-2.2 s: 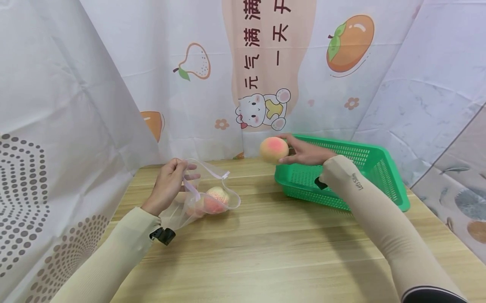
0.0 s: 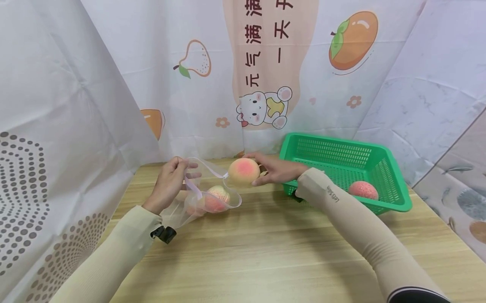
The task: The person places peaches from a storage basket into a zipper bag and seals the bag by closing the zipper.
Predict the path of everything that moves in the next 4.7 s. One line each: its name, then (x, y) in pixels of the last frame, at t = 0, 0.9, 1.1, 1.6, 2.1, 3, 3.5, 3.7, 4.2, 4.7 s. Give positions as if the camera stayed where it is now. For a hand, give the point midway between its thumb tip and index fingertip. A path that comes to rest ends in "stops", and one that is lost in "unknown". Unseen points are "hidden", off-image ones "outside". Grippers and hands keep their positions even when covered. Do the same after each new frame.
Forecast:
yellow peach with pink blush: (244, 172) (232, 177) (229, 179) (223, 182) (219, 180) (219, 181) (215, 182) (215, 182) (211, 181) (210, 182)
right hand: (243, 172) (231, 178) (228, 179) (223, 182) (218, 181) (217, 182) (214, 182) (214, 181) (210, 182) (209, 185)

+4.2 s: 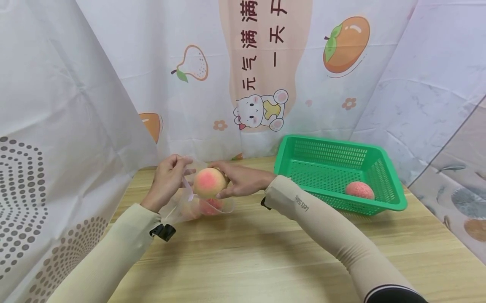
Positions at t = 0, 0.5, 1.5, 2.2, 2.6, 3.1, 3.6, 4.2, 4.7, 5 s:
yellow peach with pink blush: (209, 183) (208, 184) (206, 191) (215, 200) stops
right hand: (208, 184) (207, 187) (205, 179) (225, 179) (237, 189) (237, 205) (232, 209) stops

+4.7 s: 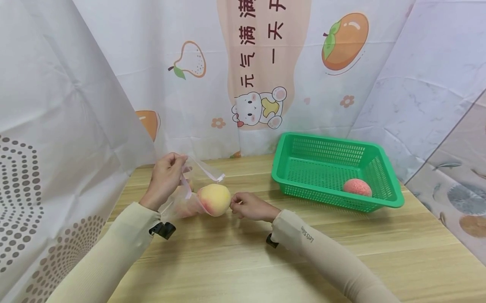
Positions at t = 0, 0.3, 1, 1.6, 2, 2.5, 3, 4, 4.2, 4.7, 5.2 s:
clear zipper bag: (194, 192) (195, 192) (192, 188) (196, 184) (195, 181) (192, 180) (195, 180) (194, 189) (196, 189) (202, 188) (202, 188)
yellow peach with pink blush: (214, 199) (214, 199) (209, 195) (206, 187) (202, 186) (198, 188) (202, 191) (207, 201) stops
left hand: (182, 161) (182, 161) (177, 159) (170, 155) (163, 155) (161, 154) (164, 154) (171, 155) (174, 156) (180, 156) (180, 156)
right hand: (228, 209) (228, 210) (225, 202) (221, 187) (215, 175) (213, 167) (219, 178) (228, 191) (230, 191) (240, 185) (256, 172)

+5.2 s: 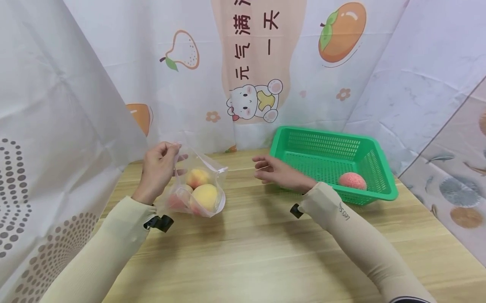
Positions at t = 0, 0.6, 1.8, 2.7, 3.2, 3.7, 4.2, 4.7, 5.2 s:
right hand: (252, 167) (276, 159) (331, 154) (358, 161) (360, 166) (357, 171) (355, 177) (353, 180) (353, 176)

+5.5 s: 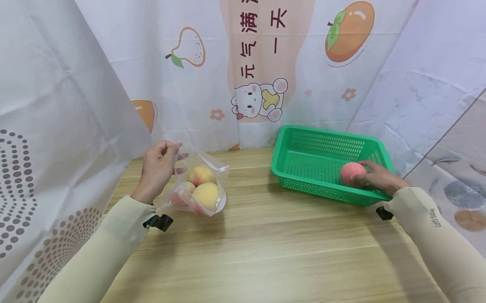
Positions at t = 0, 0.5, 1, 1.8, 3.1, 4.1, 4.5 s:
pink peach: (352, 174) (347, 169) (340, 165) (322, 159) (289, 160) (254, 171) (243, 176)
right hand: (357, 172) (351, 163) (341, 160) (323, 155) (288, 157) (250, 168) (239, 173)

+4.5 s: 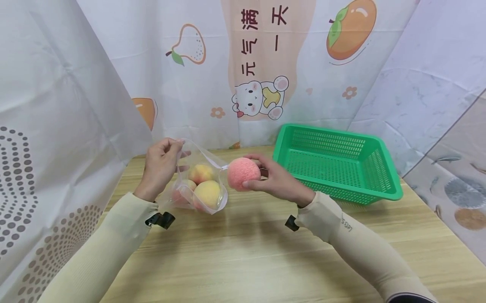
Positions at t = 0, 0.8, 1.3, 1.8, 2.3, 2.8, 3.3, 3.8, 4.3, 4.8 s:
pink peach: (244, 174) (225, 180) (219, 182) (211, 183) (205, 180) (202, 180) (202, 178) stops
right hand: (239, 172) (221, 178) (214, 180) (206, 182) (199, 181) (196, 181) (197, 179) (209, 181) (226, 190) (222, 199)

